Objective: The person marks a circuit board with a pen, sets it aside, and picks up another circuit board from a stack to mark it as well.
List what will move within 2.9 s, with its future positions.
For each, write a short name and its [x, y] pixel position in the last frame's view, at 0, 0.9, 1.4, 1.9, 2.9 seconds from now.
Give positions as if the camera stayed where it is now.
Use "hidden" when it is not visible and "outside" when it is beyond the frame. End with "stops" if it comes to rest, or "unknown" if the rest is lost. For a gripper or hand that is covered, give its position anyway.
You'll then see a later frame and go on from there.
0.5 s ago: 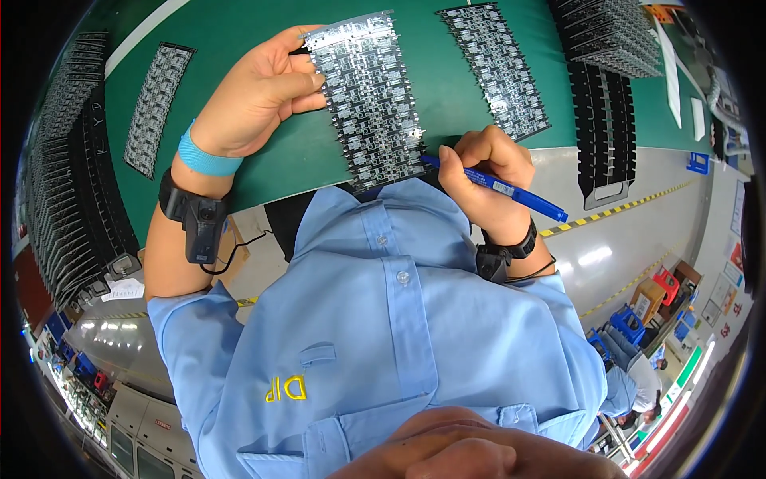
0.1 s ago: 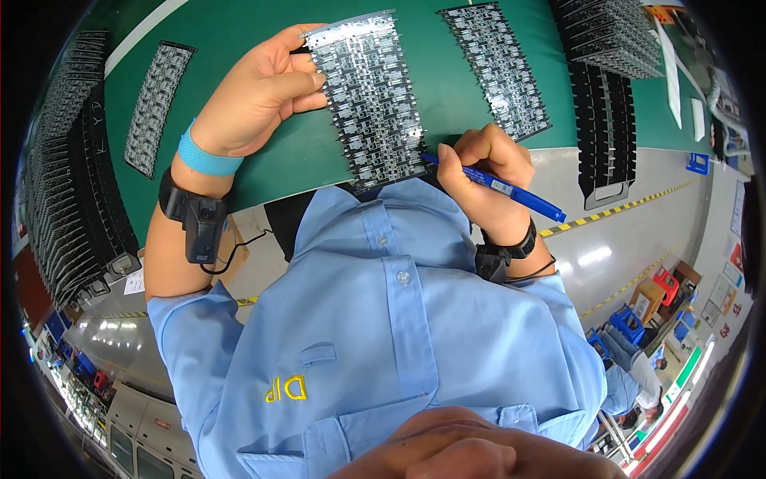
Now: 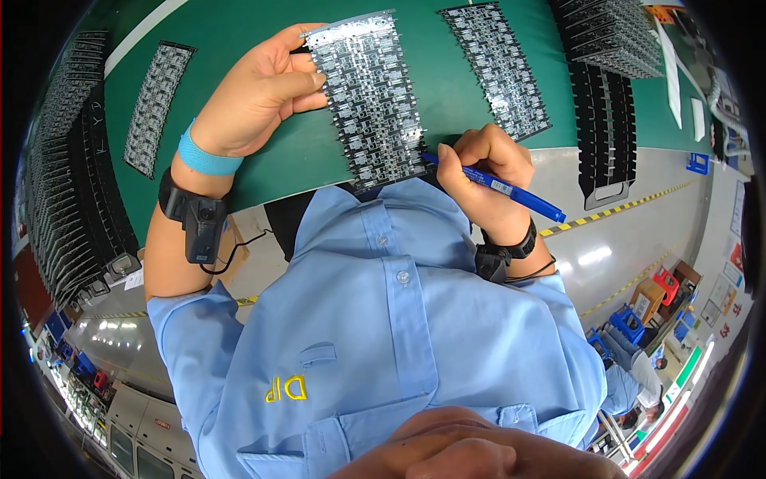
blue marker pen: [493, 184] [491, 179] [489, 177] [497, 175] [487, 169]

